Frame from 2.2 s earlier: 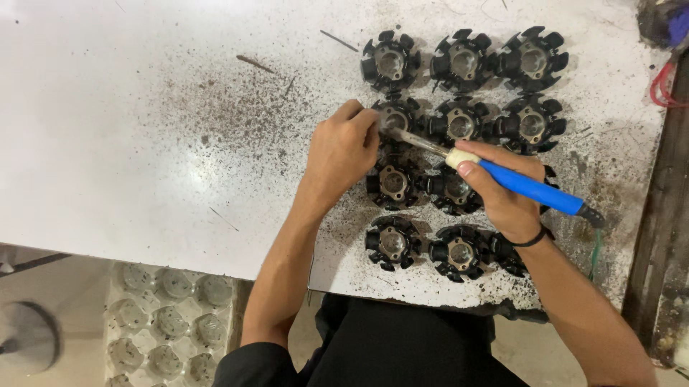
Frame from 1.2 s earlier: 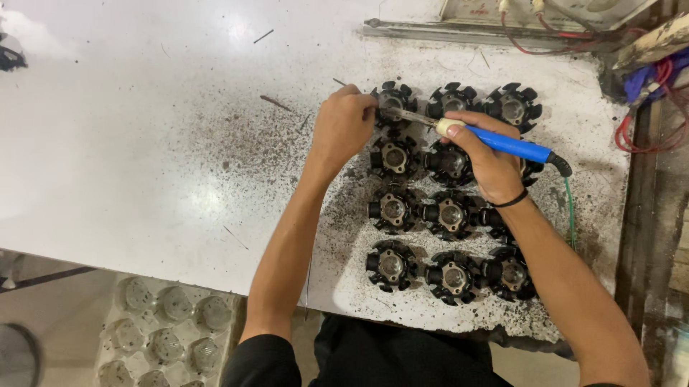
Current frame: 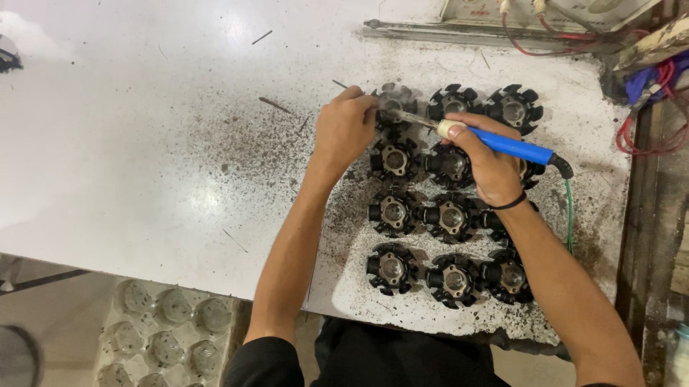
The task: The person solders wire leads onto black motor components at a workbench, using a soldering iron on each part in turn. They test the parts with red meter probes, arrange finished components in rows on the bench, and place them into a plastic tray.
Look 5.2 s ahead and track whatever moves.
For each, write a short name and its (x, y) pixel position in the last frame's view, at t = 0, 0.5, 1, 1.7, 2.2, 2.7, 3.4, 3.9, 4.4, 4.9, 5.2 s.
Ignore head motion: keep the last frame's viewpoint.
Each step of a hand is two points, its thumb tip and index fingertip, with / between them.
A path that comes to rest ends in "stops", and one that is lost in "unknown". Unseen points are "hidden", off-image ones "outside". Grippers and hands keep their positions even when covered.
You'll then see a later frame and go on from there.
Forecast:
blue-handled soldering iron: (479, 137) (552, 137) (529, 153) (536, 151) (537, 153) (535, 155) (533, 218) (535, 220) (532, 223) stops
thin solder wire: (310, 285) (314, 256) (321, 285) (334, 280) (334, 279) (334, 279) (334, 274) (334, 274) (338, 277) (340, 272) (335, 276)
left hand: (370, 111)/(376, 107) (377, 81)/(389, 78) (420, 112)/(429, 104) (428, 113)/(432, 112) (429, 110)/(432, 111) (426, 111)/(431, 110) (420, 167)/(428, 162) (426, 169)/(432, 166) (428, 166)/(431, 164) (428, 165)/(432, 163) (425, 163)/(428, 160)
right hand: (454, 133)/(450, 118) (532, 125)/(526, 110) (511, 145)/(508, 130) (518, 142)/(511, 130) (518, 145)/(512, 132) (516, 147)/(510, 133) (514, 208)/(513, 192) (516, 209)/(511, 195) (516, 211)/(512, 196) (517, 210)/(514, 195) (510, 212)/(508, 194)

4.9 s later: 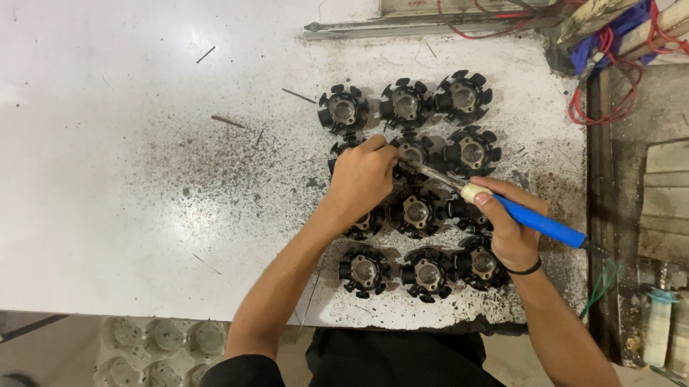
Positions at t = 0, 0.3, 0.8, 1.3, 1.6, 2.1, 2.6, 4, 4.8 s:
blue-handled soldering iron: (500, 203) (497, 204) (565, 223) (550, 215) (553, 209) (555, 209) (555, 208) (536, 150) (534, 151)
thin solder wire: (317, 279) (313, 283) (323, 293) (314, 305) (317, 303) (316, 302) (317, 300) (339, 227) (341, 228)
left hand: (390, 160)/(395, 158) (388, 158)/(391, 155) (432, 134)/(452, 119) (436, 158)/(444, 154) (441, 156)/(447, 155) (440, 159)/(440, 159) (446, 152)/(446, 148) (423, 101)/(433, 97) (429, 99)/(432, 99)
right hand: (483, 194)/(478, 179) (477, 196)/(472, 179) (546, 209)/(542, 193) (528, 205)/(526, 187) (534, 201)/(527, 185) (533, 200)/(529, 186) (537, 201)/(535, 183) (508, 144)/(509, 129) (509, 143)/(509, 128)

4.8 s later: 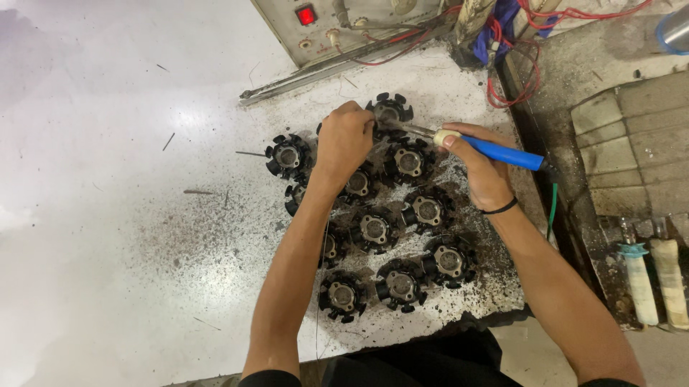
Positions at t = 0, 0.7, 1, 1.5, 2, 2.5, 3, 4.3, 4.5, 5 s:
blue-handled soldering iron: (467, 143) (472, 135) (536, 162) outside outside outside outside hidden hidden hidden
white soldering iron with teal collar: (636, 269) (636, 269) (636, 269) (636, 269) (636, 269) (636, 269) (608, 362) (552, 345) (543, 345) (559, 300)
thin solder wire: (323, 258) (327, 253) (309, 314) (444, 328) (428, 312) (449, 333) (516, 355) hidden hidden hidden
left hand: (369, 121)/(372, 119) (356, 117)/(357, 113) (315, 184)/(320, 177) (445, 318)/(450, 317) (432, 308)/(435, 305) (451, 328)/(455, 323) (504, 356)/(515, 351) (432, 299)/(439, 277) (439, 297)/(446, 278) (405, 255)/(403, 235)
right hand: (449, 140)/(447, 126) (454, 132)/(451, 118) (515, 149)/(512, 129) outside outside (657, 252)/(686, 245) (593, 348)/(615, 345) (552, 342)/(550, 317) (537, 340)/(545, 313) (573, 302)/(564, 285)

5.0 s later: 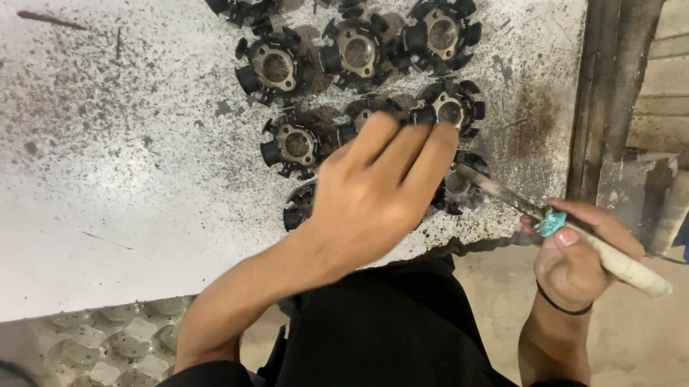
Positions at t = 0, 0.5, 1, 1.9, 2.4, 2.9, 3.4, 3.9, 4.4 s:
white soldering iron with teal collar: (576, 234) (563, 201) (599, 162) (568, 105) (586, 50) (566, 15) outside (497, 17) outside
thin solder wire: hidden hidden hidden (289, 254) (283, 208) (300, 212) (303, 220) (267, 230) (280, 234)
left hand: (423, 168)/(435, 139) (408, 150)/(418, 137) (411, 155)/(426, 133) (409, 86)/(420, 69) outside outside outside outside (328, 9)/outside
right hand: (568, 233)/(556, 214) (547, 193)/(544, 173) (573, 152)/(565, 135) (545, 92)/(554, 85) (595, 51)/(582, 34) (578, 16)/(571, 0) outside (504, 18)/(496, 6) outside

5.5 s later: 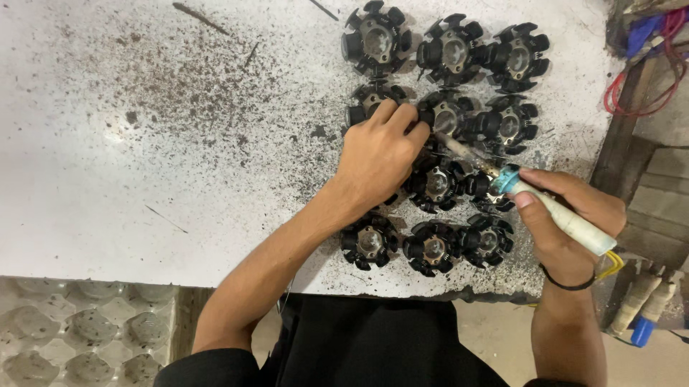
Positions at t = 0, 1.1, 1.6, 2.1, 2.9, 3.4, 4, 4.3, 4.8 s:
white soldering iron with teal collar: (530, 196) (516, 270) (515, 276) (518, 274) (534, 288) (498, 334) (518, 330) (474, 320) (456, 321)
left hand: (404, 147)/(418, 132) (392, 191)/(410, 176) (396, 203)/(410, 191) (398, 205)/(409, 193) (392, 215)/(401, 202) (394, 267)/(411, 252) (392, 258)/(405, 248) (338, 256)/(356, 241) (339, 263)/(352, 251)
right hand: (522, 193)/(530, 177) (517, 267)/(519, 250) (510, 276)/(518, 256) (514, 274)/(522, 253) (535, 289)/(534, 272) (497, 335)/(503, 315) (518, 327)/(523, 308) (479, 319)/(481, 295) (449, 318)/(459, 298)

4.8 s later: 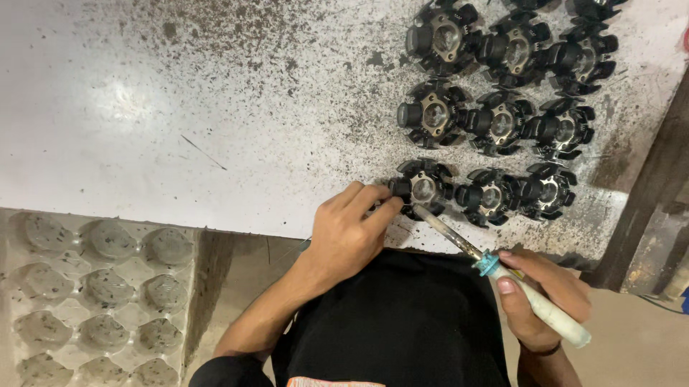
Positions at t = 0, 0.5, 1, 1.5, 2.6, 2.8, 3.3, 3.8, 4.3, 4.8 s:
white soldering iron with teal collar: (508, 278) (545, 262) (531, 211) (537, 184) (565, 99) (567, 79) (593, 63) (573, 11) outside outside
left hand: (380, 217)/(397, 201) (382, 217)/(389, 205) (392, 149)/(408, 127) (403, 150)/(415, 130) (414, 74)/(423, 61) (416, 70)/(425, 56) (424, 11)/outside outside outside outside
right hand: (501, 274)/(509, 255) (541, 252)/(538, 232) (535, 210)/(544, 195) (525, 170)/(534, 153) (558, 90)/(559, 76) (562, 63)/(558, 51) (598, 47)/(584, 40) (571, 1)/outside outside outside

